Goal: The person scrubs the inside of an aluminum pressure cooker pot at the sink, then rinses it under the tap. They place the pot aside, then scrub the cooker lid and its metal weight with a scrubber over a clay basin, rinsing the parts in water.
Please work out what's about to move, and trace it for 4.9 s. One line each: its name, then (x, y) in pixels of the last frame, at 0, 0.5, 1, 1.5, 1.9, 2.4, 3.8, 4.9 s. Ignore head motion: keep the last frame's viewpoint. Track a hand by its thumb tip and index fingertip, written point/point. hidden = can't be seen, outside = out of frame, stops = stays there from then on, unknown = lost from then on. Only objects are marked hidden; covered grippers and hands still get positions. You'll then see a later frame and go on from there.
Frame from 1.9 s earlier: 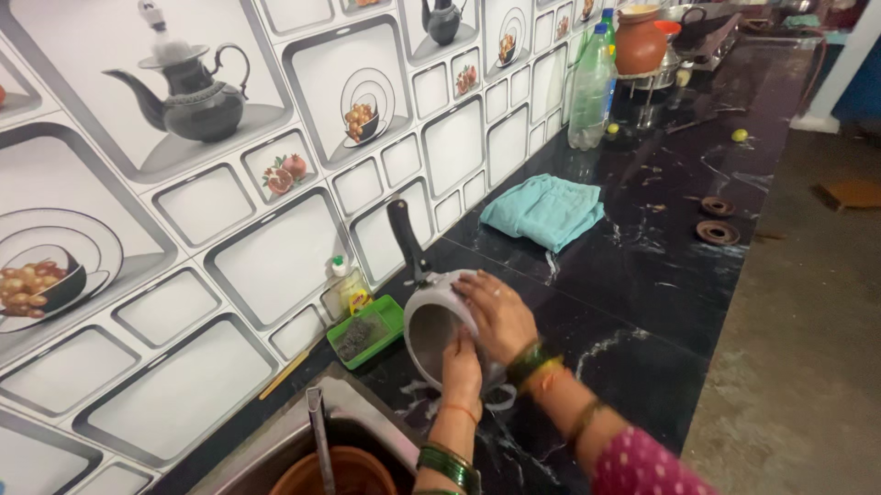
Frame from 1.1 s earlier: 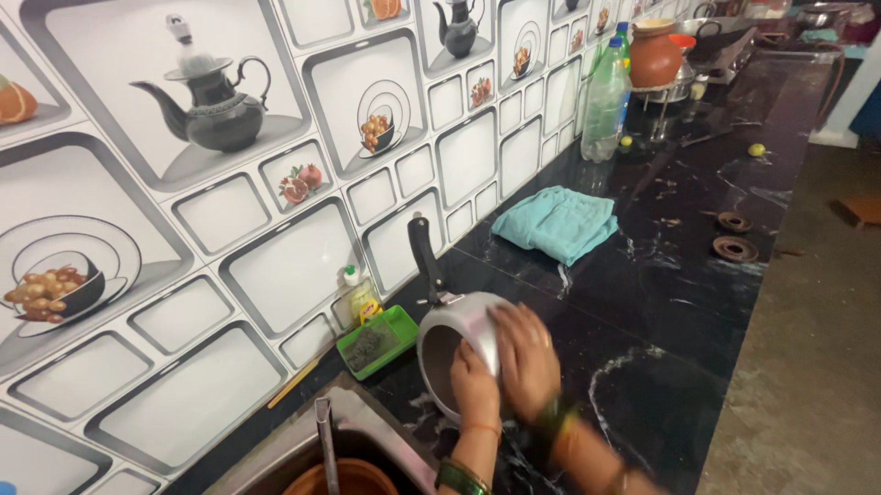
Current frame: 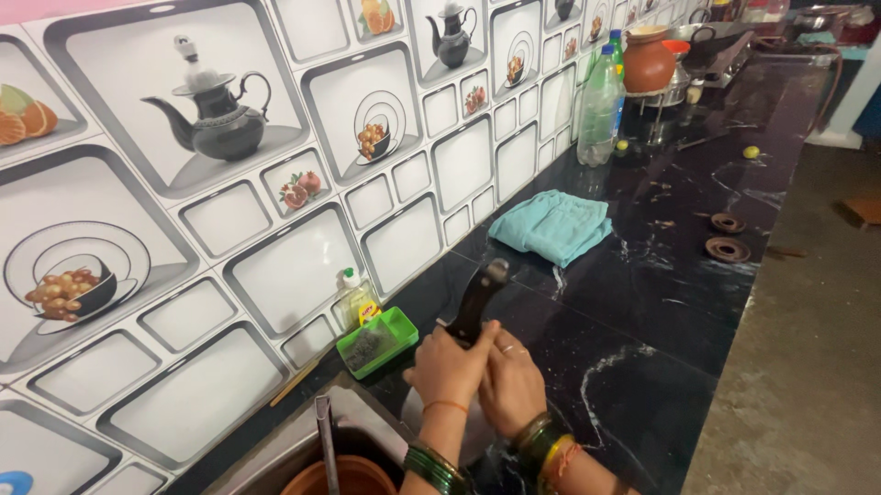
aluminum pressure cooker pot with black handle: (454, 406) (448, 412) (383, 404) (352, 411) (383, 452) (359, 459) outside outside
brown clay basin: (340, 480) (340, 480) (340, 480) (340, 480) (340, 480) (340, 480) (340, 480) outside
left hand: (496, 329)/(457, 337) (393, 372)/(393, 384) (313, 426)/(331, 417) (272, 470)/(298, 442) (267, 481)/(319, 443) (329, 447)/(312, 424) outside outside
right hand: (481, 358)/(482, 331) (479, 329)/(459, 334) (402, 443)/(392, 391) (428, 362)/(404, 356) (422, 350)/(394, 368) (440, 344)/(440, 343) outside outside

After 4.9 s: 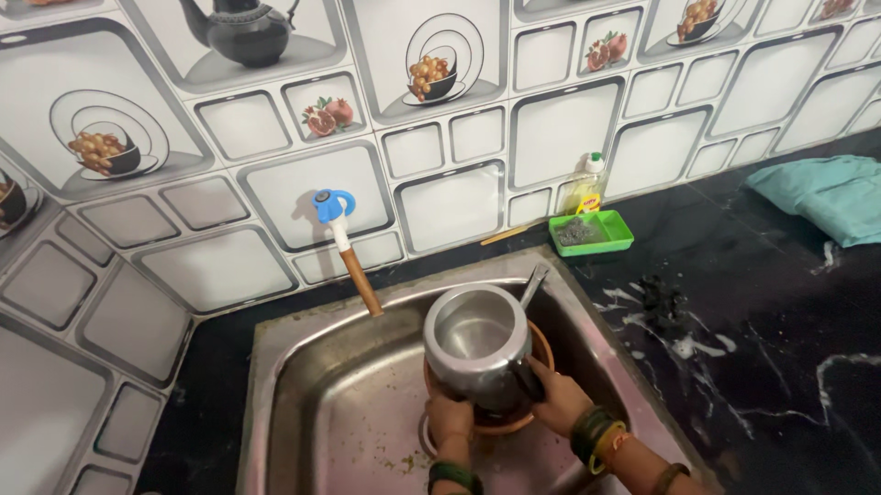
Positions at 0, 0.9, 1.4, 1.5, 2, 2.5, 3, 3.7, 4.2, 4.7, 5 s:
aluminum pressure cooker pot with black handle: (478, 346) (411, 362) (413, 361) (414, 359) (415, 348) (409, 354) (406, 355) (415, 356) (413, 361) (424, 358) (415, 355)
brown clay basin: (489, 385) (418, 399) stops
metal cooker lid with long handle: (533, 287) (470, 303) stops
left hand: (468, 398)/(447, 385) (402, 417)/(392, 417) (349, 316)/(328, 304) (345, 291)/(327, 278) (334, 223)/(318, 217) (326, 198)/(314, 209) (332, 195)/(319, 198) (348, 199)/(348, 205) (351, 199)/(321, 210) (409, 295)/(405, 290) (457, 378)/(447, 355)
right hand: (534, 400)/(527, 350) (470, 408)/(461, 359) (469, 412)/(456, 371) (469, 412)/(455, 372) (468, 399)/(457, 368) (471, 396)/(456, 364) (470, 396)/(454, 362) (485, 400)/(466, 369) (483, 400)/(463, 370) (480, 403)/(464, 366) (479, 405)/(465, 370)

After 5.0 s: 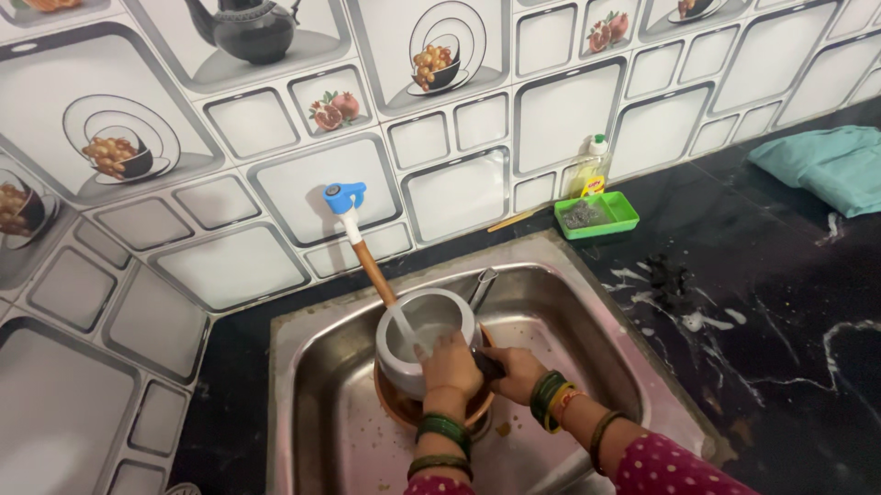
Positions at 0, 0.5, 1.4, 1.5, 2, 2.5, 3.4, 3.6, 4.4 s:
left hand: (470, 360)/(460, 339) (459, 347)/(460, 339) (468, 337)/(468, 327) (468, 339)/(468, 329) (472, 346)/(468, 333) stops
right hand: (493, 385)/(478, 352) (491, 385)/(476, 352) (485, 374)/(474, 310) stops

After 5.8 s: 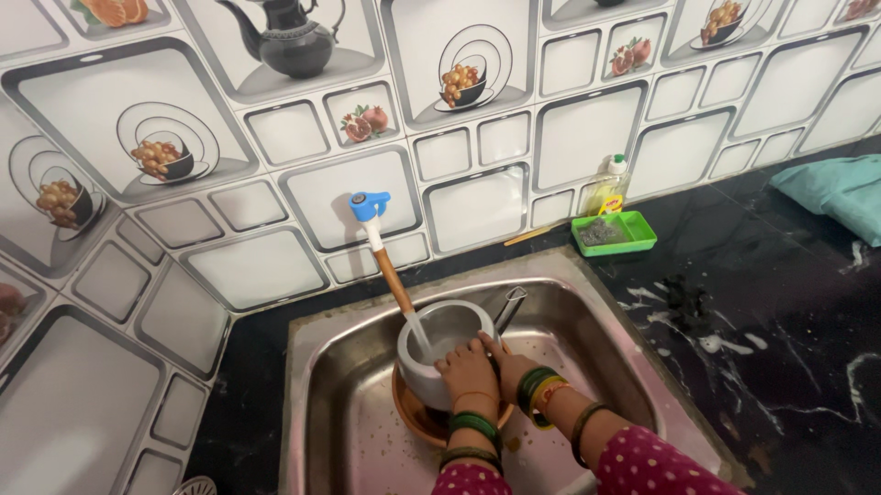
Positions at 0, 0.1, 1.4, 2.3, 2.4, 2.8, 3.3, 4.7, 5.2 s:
aluminum pressure cooker pot with black handle: (446, 351) (446, 349) (439, 353) (423, 335) (422, 337) (417, 337) (414, 340) (435, 329) (436, 331)
left hand: (480, 359)/(474, 348) (477, 358)/(474, 349) (477, 352)/(474, 347) (468, 331)/(457, 324) (466, 329)/(457, 325) (462, 337)/(449, 328) (454, 340)/(448, 332) (417, 335)/(381, 344) (421, 342)/(381, 343)
right hand: (491, 392)/(487, 327) (489, 390)/(485, 327) (492, 390)/(481, 326) (487, 367)/(467, 303) (488, 368)/(465, 304) (479, 360)/(458, 304) (479, 363)/(459, 307) (498, 352)/(455, 312) (486, 346)/(463, 325)

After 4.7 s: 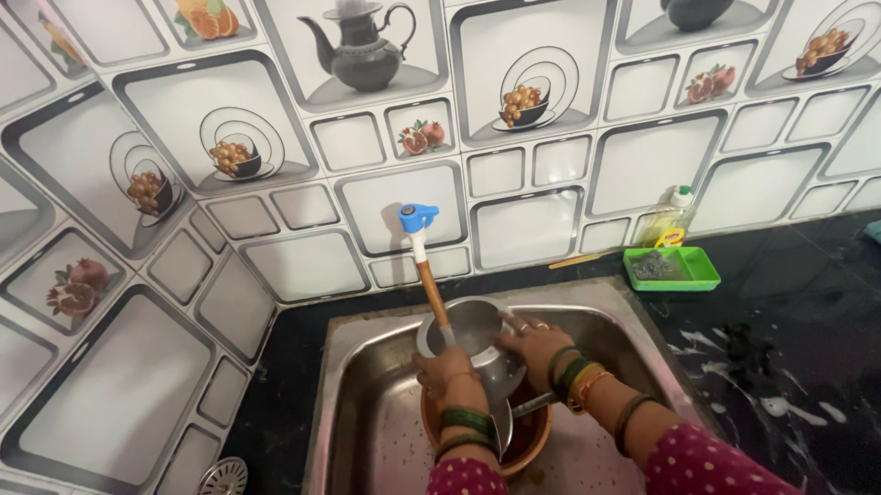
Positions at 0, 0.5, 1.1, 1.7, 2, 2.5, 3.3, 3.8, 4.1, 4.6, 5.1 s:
left hand: (451, 350)/(415, 353) (454, 357)/(416, 353) (456, 357)/(417, 354) (454, 355)/(417, 354) (453, 357)/(416, 353) (454, 361)/(419, 356) stops
right hand: (531, 380)/(492, 333) (519, 371)/(498, 347) stops

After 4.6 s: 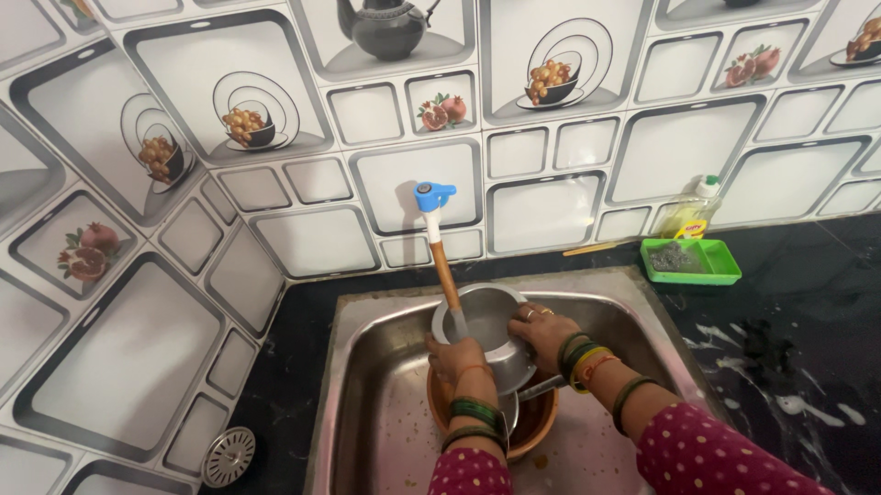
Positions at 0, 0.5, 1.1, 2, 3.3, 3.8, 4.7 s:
aluminum pressure cooker pot with black handle: (483, 337) (482, 337) (483, 336) (483, 337) (522, 393) (529, 411) (577, 366)
left hand: (462, 349)/(428, 336) (462, 349)/(428, 337) (463, 352)/(428, 338) (463, 349)/(428, 337) (498, 398)/(488, 376) (548, 431)/(541, 416) (468, 410)/(432, 397)
right hand: (532, 354)/(511, 331) (532, 355)/(511, 331) (537, 358)/(513, 333) (538, 354)/(513, 333) (571, 413)/(550, 394) (573, 429)/(544, 410) (626, 395)/(609, 380)

